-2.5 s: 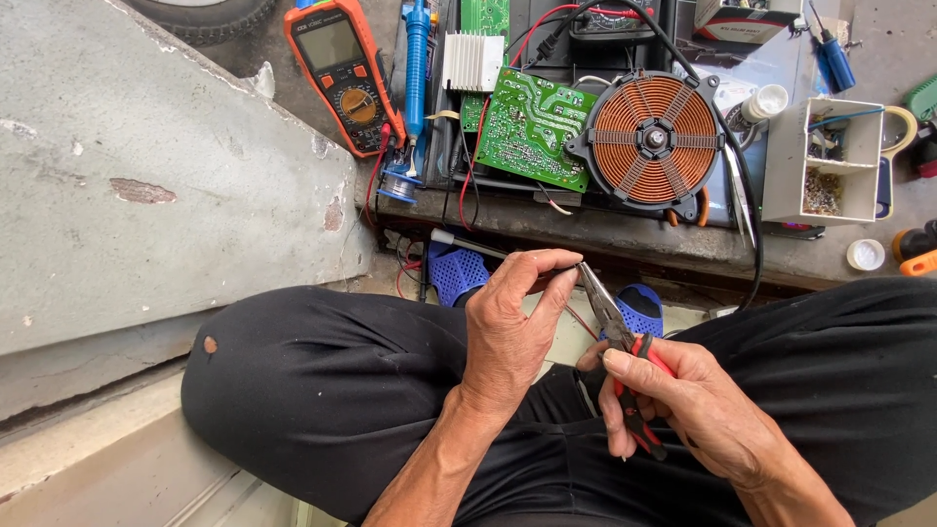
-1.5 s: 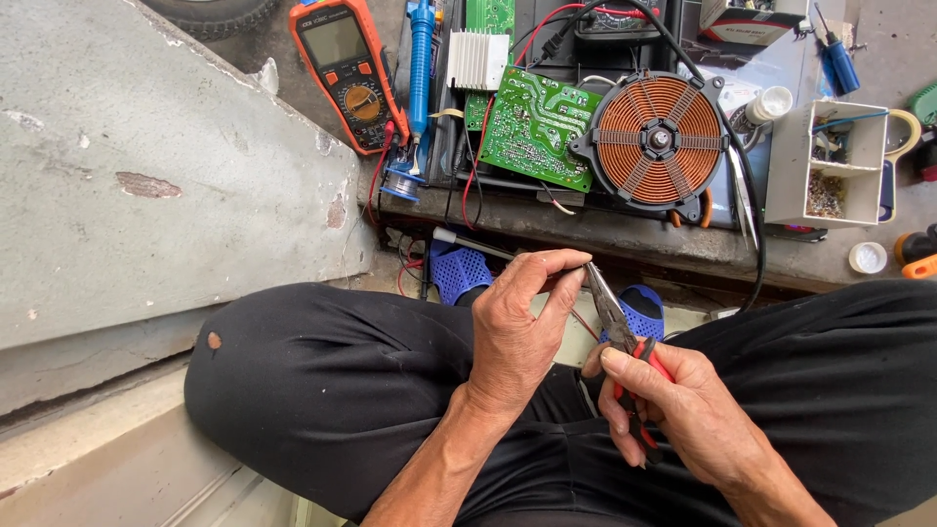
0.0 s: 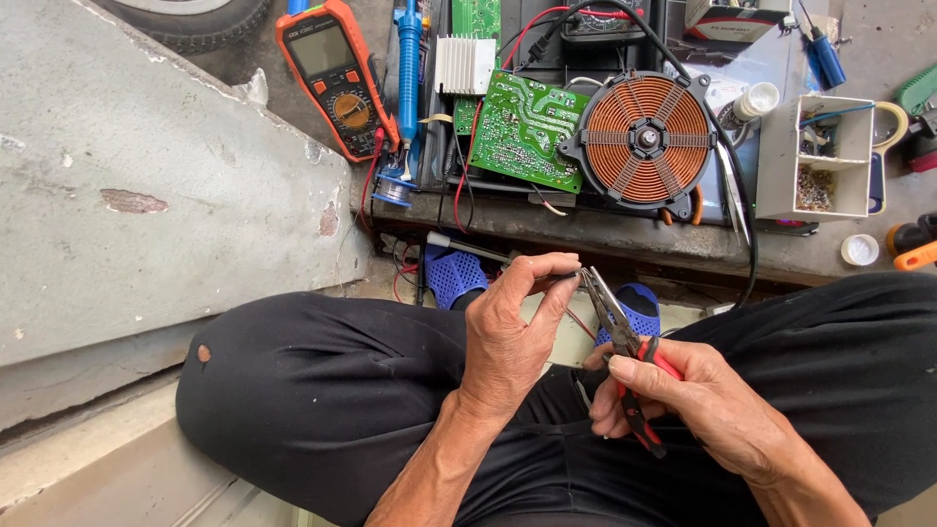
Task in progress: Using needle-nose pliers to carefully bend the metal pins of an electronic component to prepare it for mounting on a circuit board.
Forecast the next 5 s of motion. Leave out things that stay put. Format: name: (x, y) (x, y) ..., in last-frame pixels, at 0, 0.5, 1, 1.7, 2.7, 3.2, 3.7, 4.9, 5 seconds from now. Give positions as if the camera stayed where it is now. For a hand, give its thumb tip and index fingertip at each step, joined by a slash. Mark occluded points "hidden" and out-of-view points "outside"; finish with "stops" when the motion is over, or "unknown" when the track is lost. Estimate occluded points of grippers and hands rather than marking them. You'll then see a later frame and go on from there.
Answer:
red-handled needle-nose pliers: (627, 344) (629, 347) (630, 347) (629, 357) (605, 342) (597, 342) (592, 342) (600, 336) (600, 336)
small black electronic component with metal pins: (565, 275) (569, 277) (570, 277) (569, 281) (543, 263) (539, 264) (548, 263) (558, 267) (557, 267)
left hand: (578, 289)/(572, 268) (579, 291)/(574, 271) (579, 294)/(577, 271) (576, 298)/(580, 271) (532, 271)/(538, 251) (522, 270)/(531, 256) (537, 276)/(541, 255) (554, 285)/(558, 264) (554, 285)/(559, 264)
right hand: (622, 361)/(593, 373) (622, 364)/(597, 375) (623, 365)/(597, 375) (626, 378)/(596, 385) (600, 354)/(568, 360) (596, 353)/(560, 360) (591, 357)/(556, 362) (594, 347)/(565, 361) (595, 347)/(565, 360)

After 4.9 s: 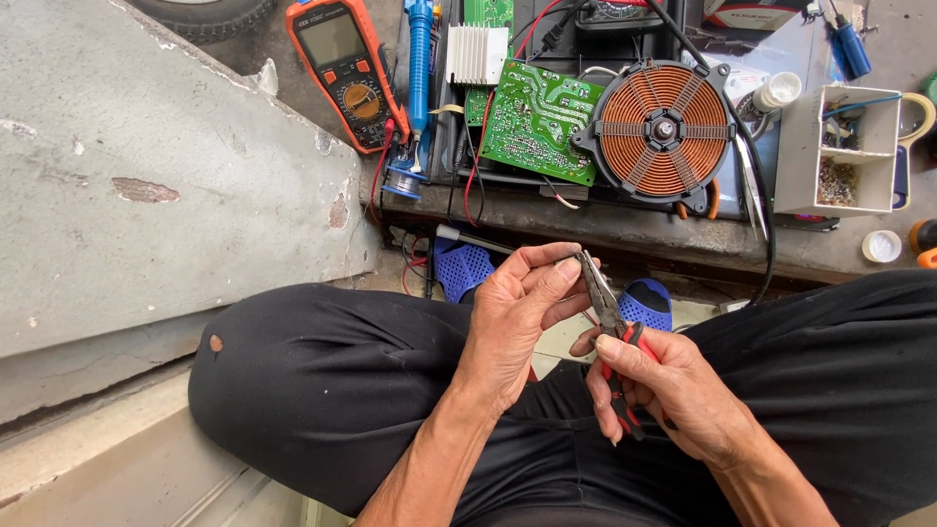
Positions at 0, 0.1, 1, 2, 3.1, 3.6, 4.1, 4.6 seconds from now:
red-handled needle-nose pliers: (615, 328) (615, 328) (625, 332) (629, 332) (638, 339) (644, 332) (619, 341) (616, 336)
left hand: (569, 276)/(573, 255) (569, 276)/(573, 255) (579, 281)/(582, 258) (582, 283)/(590, 259) (583, 285)/(583, 242) (576, 274)/(582, 247) (551, 261)/(561, 252) (557, 264)/(563, 256)
right hand: (610, 339)/(579, 353) (610, 339)/(579, 353) (614, 342)/(594, 364) (617, 347)/(593, 361) (624, 354)/(594, 343) (629, 345)/(601, 342) (610, 355)/(577, 365) (614, 347)/(581, 368)

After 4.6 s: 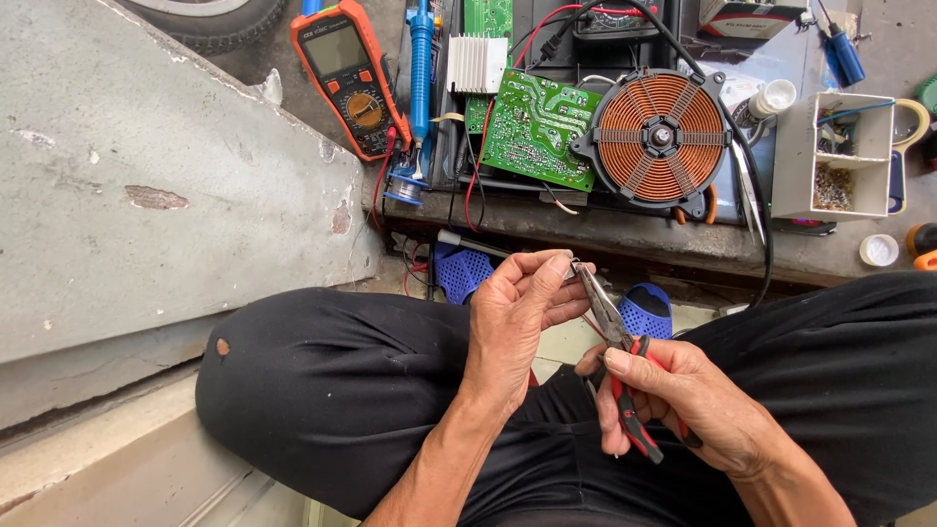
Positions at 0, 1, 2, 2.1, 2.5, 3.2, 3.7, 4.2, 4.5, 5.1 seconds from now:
left hand: (561, 269)/(566, 261) (567, 275)/(572, 263) (574, 277)/(577, 263) (576, 279)/(582, 263) (577, 280)/(582, 261) (579, 281)/(585, 262) (580, 280)/(586, 261) (578, 281)/(581, 257) (581, 282)/(585, 259) (580, 284)/(586, 265)

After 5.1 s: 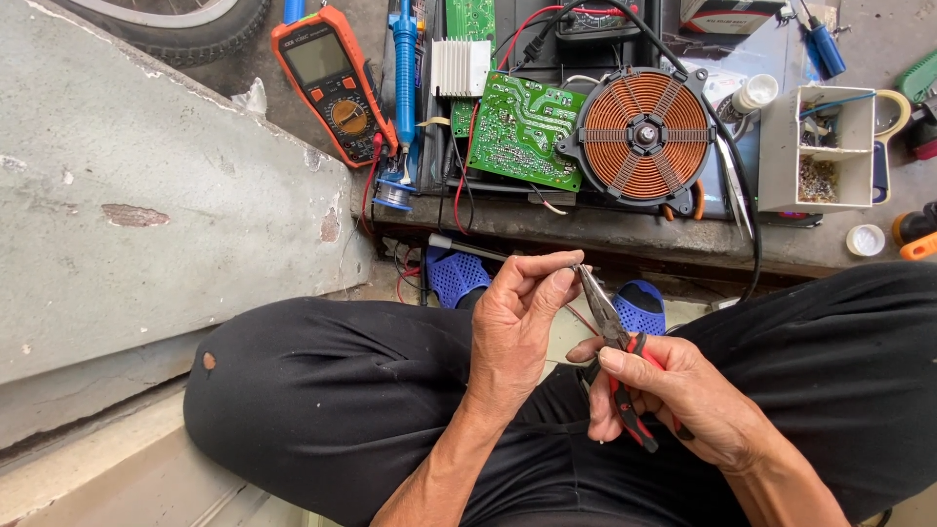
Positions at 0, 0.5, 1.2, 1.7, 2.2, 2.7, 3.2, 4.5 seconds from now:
red-handled needle-nose pliers: (618, 338) (619, 340) (620, 339) (616, 342) (620, 340) outside (863, 300) (895, 276)
small black electronic component with metal pins: (574, 268) (574, 268) (576, 269) (569, 266) (572, 265) (558, 261) (586, 254) (519, 198)
left hand: (568, 284)/(574, 264) (567, 283)/(573, 264) (571, 284)/(576, 265) (568, 282)/(571, 260) (569, 282)/(574, 258) (547, 271)/(544, 254) (581, 264)/(571, 244) (499, 224)/(511, 185)
right hand: (611, 355)/(576, 362) (611, 357)/(576, 362) (610, 350)/(580, 370) (613, 359)/(572, 354) (614, 354)/(576, 353) outside (892, 286)/(857, 283) (764, 271)/(782, 261)

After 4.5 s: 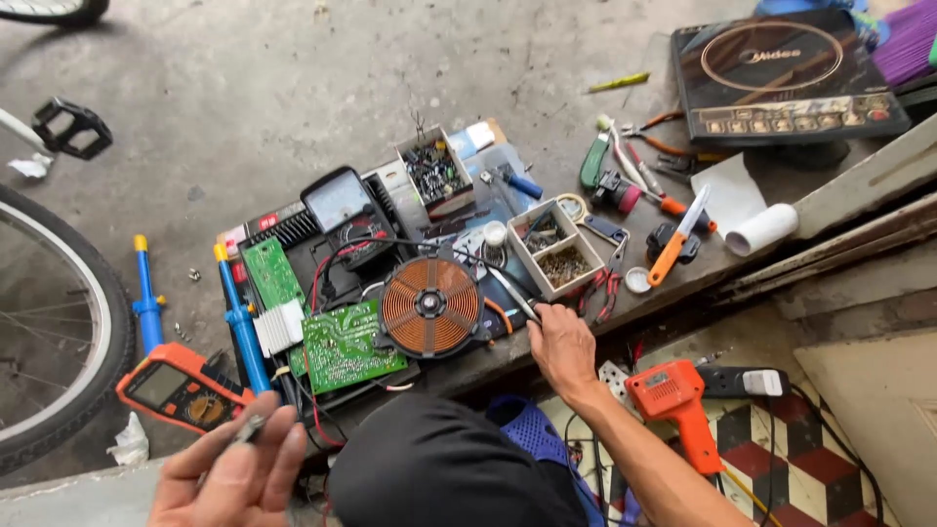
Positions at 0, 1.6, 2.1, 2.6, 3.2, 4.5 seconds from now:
small black electronic component with metal pins: (249, 429) hidden (146, 432) (402, 343) (452, 353) (435, 357)
left hand: (237, 461)/(237, 424) (271, 413)/(257, 387) (143, 447)/(130, 430) (394, 359)/(388, 332) (450, 365)/(443, 339) (420, 354)/(425, 342)
right hand: (532, 323)/(538, 309) (694, 106)/(700, 75) (660, 247)/(640, 258) (730, 416)/(718, 408) outside/(698, 524) (515, 309)/(519, 298)

